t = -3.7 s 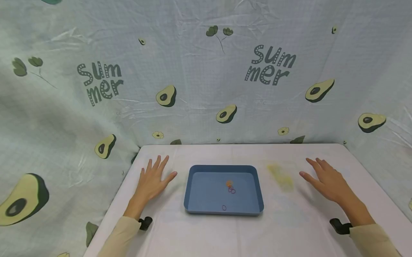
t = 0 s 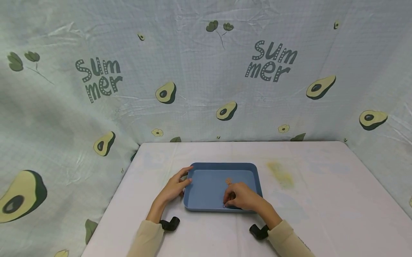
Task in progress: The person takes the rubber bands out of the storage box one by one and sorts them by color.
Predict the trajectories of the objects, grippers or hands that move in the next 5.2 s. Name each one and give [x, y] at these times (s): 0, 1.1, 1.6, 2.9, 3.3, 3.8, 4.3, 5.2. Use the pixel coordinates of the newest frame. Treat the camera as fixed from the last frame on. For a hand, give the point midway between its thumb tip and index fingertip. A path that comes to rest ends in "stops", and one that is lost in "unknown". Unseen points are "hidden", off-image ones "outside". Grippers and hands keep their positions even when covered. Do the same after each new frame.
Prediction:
red rubber band: [225, 205] [238, 190] [260, 176] [279, 174] stops
right hand: [222, 204] [235, 190] [258, 175] [278, 173] [277, 175] [277, 176] [277, 176] [275, 170]

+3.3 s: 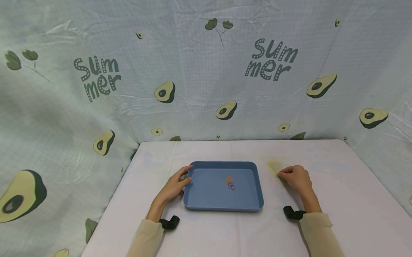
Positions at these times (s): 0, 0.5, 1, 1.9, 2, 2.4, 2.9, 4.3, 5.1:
right hand: [277, 175] [277, 176] [276, 175] [275, 169] [275, 169] [270, 168] [261, 169] [233, 169] [229, 178]

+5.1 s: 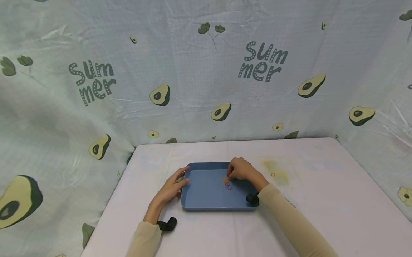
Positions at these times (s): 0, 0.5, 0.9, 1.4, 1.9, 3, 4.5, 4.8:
orange rubber band: [227, 179] [228, 179] [231, 177] [235, 168] [250, 165] [276, 174] [276, 182] [276, 182]
right hand: [225, 178] [227, 178] [229, 175] [234, 169] [249, 165] [274, 173] [275, 183] [276, 182]

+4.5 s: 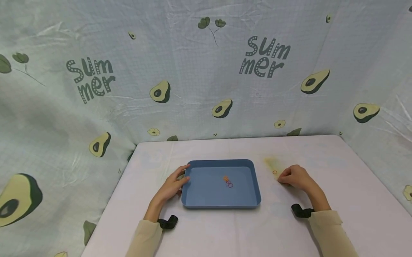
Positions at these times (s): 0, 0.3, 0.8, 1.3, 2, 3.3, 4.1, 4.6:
right hand: [277, 181] [278, 180] [278, 179] [278, 178] [269, 172] [227, 173] [226, 179] [227, 181]

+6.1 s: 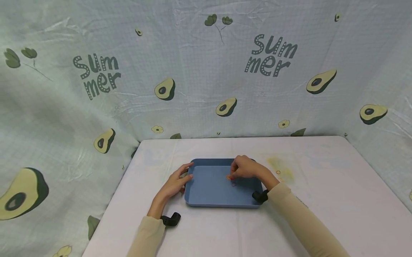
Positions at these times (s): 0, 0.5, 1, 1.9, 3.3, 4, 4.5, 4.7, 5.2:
red rubber band: [230, 179] [230, 178] [236, 174] [272, 168] [286, 172] stops
right hand: [229, 177] [229, 177] [234, 173] [270, 167] [286, 173] stops

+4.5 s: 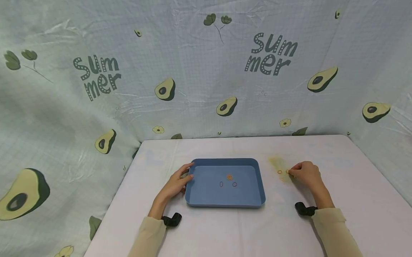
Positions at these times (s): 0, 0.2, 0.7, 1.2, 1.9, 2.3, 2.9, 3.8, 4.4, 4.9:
right hand: [288, 173] [288, 173] [289, 172] [287, 171] [276, 166] [253, 163] [221, 176] [218, 182] stops

